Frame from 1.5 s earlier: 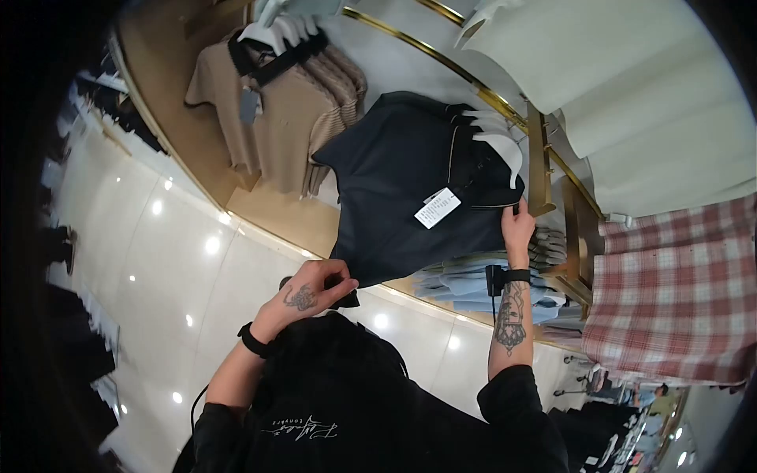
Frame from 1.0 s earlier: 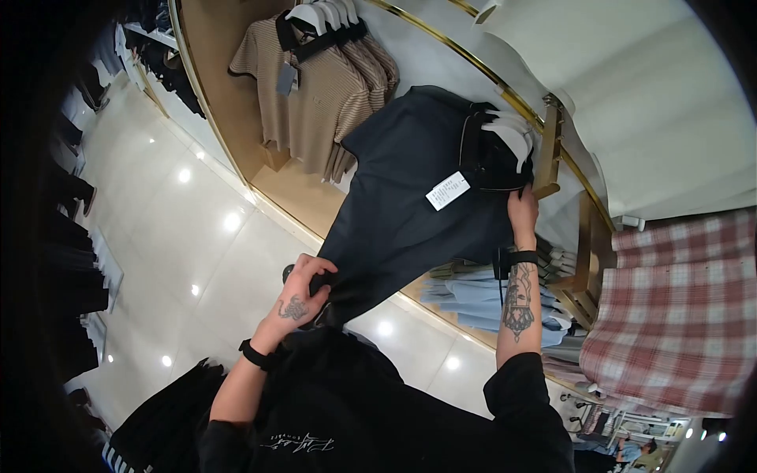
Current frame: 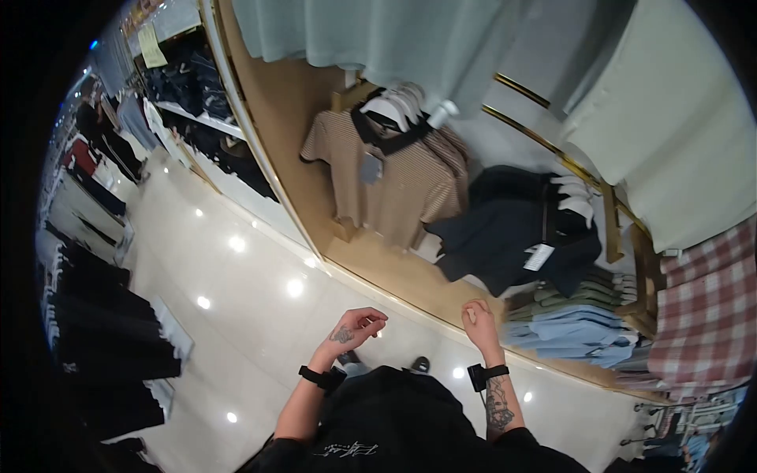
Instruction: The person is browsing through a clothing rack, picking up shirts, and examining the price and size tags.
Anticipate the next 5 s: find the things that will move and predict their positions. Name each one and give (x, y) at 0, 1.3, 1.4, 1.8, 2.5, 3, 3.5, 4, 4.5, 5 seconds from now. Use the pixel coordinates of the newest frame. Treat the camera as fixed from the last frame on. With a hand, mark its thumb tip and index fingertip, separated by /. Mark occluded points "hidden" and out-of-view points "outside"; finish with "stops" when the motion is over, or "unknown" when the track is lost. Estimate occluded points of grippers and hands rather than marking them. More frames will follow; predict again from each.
brown striped polo shirt on hanger: (381, 183) (374, 178) (376, 175) (377, 190) (386, 251) (440, 325) (482, 314) (504, 298) (492, 296) (481, 302)
grey-green shirt: (367, 41) (369, 2) outside outside (363, 18) stops
left hand: (383, 322)/(385, 320) (388, 32)/(404, 6) (387, 27)/(403, 4) (366, 31)/(388, 19) (342, 181)/(356, 156) (399, 266)/(397, 265) (422, 278)/(427, 269) (463, 263)/(467, 260) (473, 295)/(470, 286) (442, 327)/(433, 316)
right hand: (466, 311)/(467, 307) (404, 148)/(422, 144) (405, 150)/(421, 147) (399, 167)/(416, 167) (415, 291)/(434, 294) (520, 375)/(531, 381) (575, 345)/(584, 348) (585, 305)/(595, 301) (577, 299)/(584, 292) (568, 331)/(572, 321)

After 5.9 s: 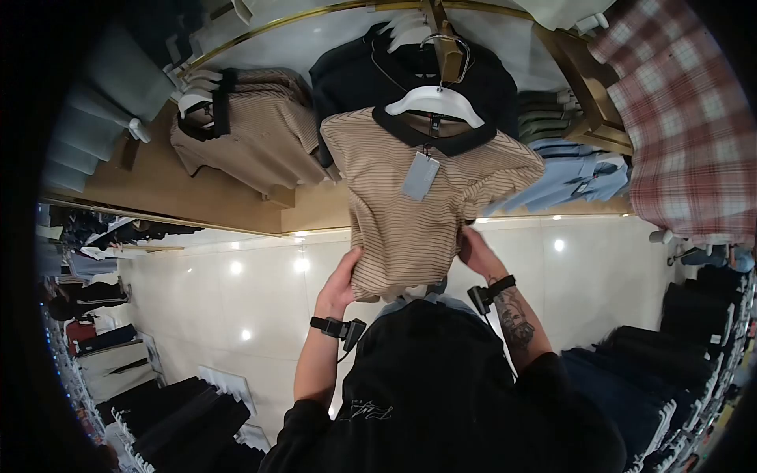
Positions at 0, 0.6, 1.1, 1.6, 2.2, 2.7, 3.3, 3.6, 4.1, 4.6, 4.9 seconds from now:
brown striped polo shirt on hanger: (414, 201) (415, 198) (418, 193) (420, 206) (407, 204) (429, 195) (422, 199) (420, 195) (419, 196) (423, 198) (426, 195)
left hand: (359, 248)/(374, 246) (414, 257)/(414, 230) (417, 236)/(422, 229) (363, 233)/(379, 226) (355, 239)/(341, 227) (430, 259)/(431, 242) (412, 245)/(421, 244) (421, 240)/(421, 261) (411, 249)/(417, 241) (369, 283)/(365, 256) (379, 283)/(375, 268)
right hand: (463, 223)/(450, 220) (423, 232)/(422, 217) (441, 238)/(431, 226) (451, 248)/(442, 234) (480, 229)/(472, 227) (444, 246)/(440, 245) (449, 253)/(440, 234) (446, 258)/(439, 247) (452, 239)/(448, 230) (541, 187)/(532, 182) (544, 182)/(535, 178)

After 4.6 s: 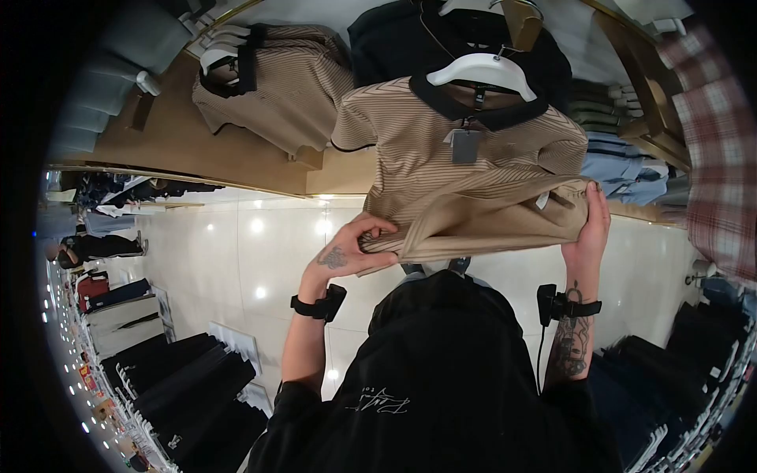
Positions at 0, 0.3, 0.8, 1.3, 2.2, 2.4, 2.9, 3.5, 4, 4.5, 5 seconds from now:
brown striped polo shirt on hanger: (467, 177) (471, 174) (466, 169) (456, 163) (426, 144) (428, 133) (447, 128) (457, 102) (442, 99) (433, 92) (433, 92)
left hand: (396, 263)/(395, 233) (406, 264)/(403, 245) (348, 201)/(359, 194) (339, 187)/(361, 183) (343, 257)/(356, 258) (345, 250)/(353, 257) (375, 194)/(372, 193) (414, 49)/(408, 42) (380, 71)/(383, 33) (332, 224)/(335, 207) (270, 283)/(274, 277)
right hand: (593, 185)/(584, 178) (598, 181)/(590, 175) (608, 186)/(602, 180) (592, 190)/(587, 184) (515, 105)/(536, 97) (548, 74)/(560, 74) (519, 45)/(527, 32) (516, 44)/(524, 35) (519, 59)/(529, 43) (512, 160)/(520, 136) (327, 216)/(325, 207)

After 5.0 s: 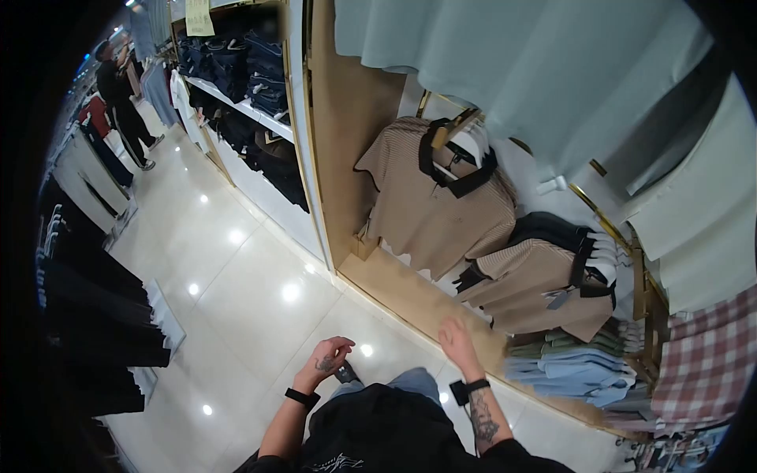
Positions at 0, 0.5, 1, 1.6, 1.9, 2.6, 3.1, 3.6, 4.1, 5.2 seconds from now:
brown striped polo shirt on hanger: (435, 210) (435, 210) (428, 203) (395, 206) (382, 227) (381, 239) (385, 255) (368, 273) (373, 275) (393, 258)
grey-green shirt: (520, 65) (520, 65) (472, 51) (446, 12) (430, 23) (423, 55) stops
left hand: (347, 350)/(353, 347) (340, 273)/(350, 264) (507, 85)/(539, 71) (520, 64)/(535, 63) (476, 65)/(499, 70) (369, 163)/(371, 154) (350, 215)/(344, 203) (353, 288)/(354, 284) (367, 277)/(376, 288) (387, 291)/(396, 285)
right hand: (442, 333)/(443, 324) (471, 184)/(488, 169) (475, 173)/(495, 169) (453, 201)/(471, 196) (437, 214)/(457, 210) (454, 261)/(467, 265) (432, 294)/(436, 292) (421, 307)/(425, 304) (400, 309)/(401, 309) (422, 285)/(423, 274)

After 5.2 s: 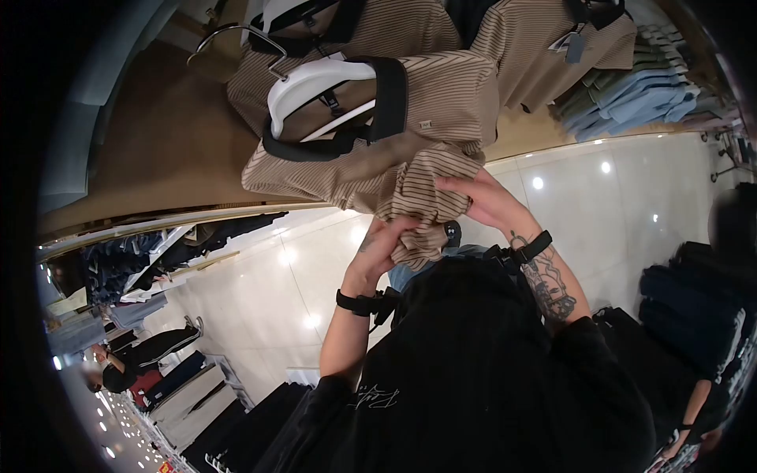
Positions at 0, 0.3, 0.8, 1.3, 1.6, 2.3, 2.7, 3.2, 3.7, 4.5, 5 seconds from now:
brown striped polo shirt on hanger: (384, 160) (382, 162) (378, 166) (370, 168) (371, 168) (349, 177) (345, 173) (346, 182) (329, 188) (350, 166) (355, 174)
left hand: (416, 221)/(416, 199) (397, 204)/(404, 196) (394, 192)/(409, 207) (403, 211)/(408, 212) (406, 207)/(407, 210) (427, 246)/(424, 232) (427, 250)/(425, 242) (403, 228)/(392, 232) (363, 208)/(310, 184) (379, 208)/(385, 215) (356, 207)/(380, 191)
right hand: (440, 183)/(427, 165) (432, 216)/(424, 208) (433, 204)/(425, 202) (443, 195)/(436, 176) (442, 202)/(433, 188) (341, 165)/(335, 138) (318, 144)/(314, 119) (331, 133)/(307, 124) (322, 125)/(302, 128) (398, 183)/(382, 163) (394, 198)/(381, 168)

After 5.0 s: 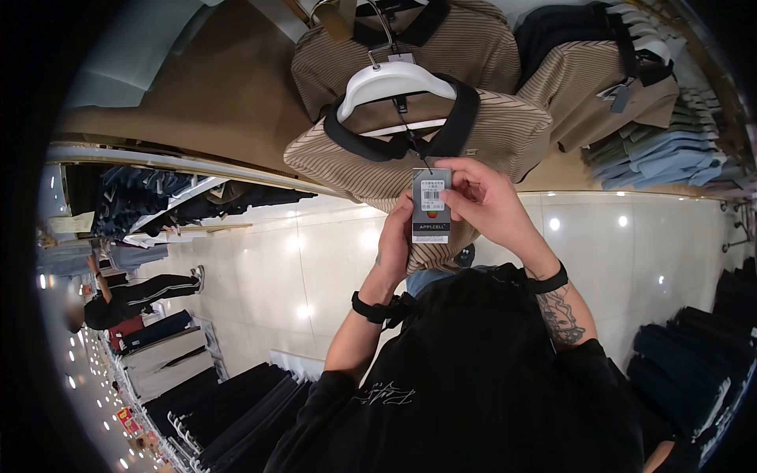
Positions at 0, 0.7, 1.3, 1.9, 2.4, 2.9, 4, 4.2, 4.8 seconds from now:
brown striped polo shirt on hanger: (412, 168) (406, 170) (408, 169) (410, 169) (412, 169) (410, 171) (378, 171) (368, 168) (366, 157)
left hand: (405, 200)/(428, 191) (405, 197)/(429, 180) (410, 192)/(433, 174) (414, 193)/(437, 175) (414, 195)/(438, 177) (423, 212)/(425, 187) (401, 242)/(385, 189) (373, 232)/(375, 194) (360, 214)/(370, 197)
right hand: (445, 198)/(438, 168) (447, 233)/(443, 159) (447, 242)/(445, 159) (447, 239)/(450, 159) (449, 240)/(450, 160) (439, 235)/(441, 168) (385, 208)/(381, 175) (374, 200)/(372, 181) (350, 199)/(367, 153)

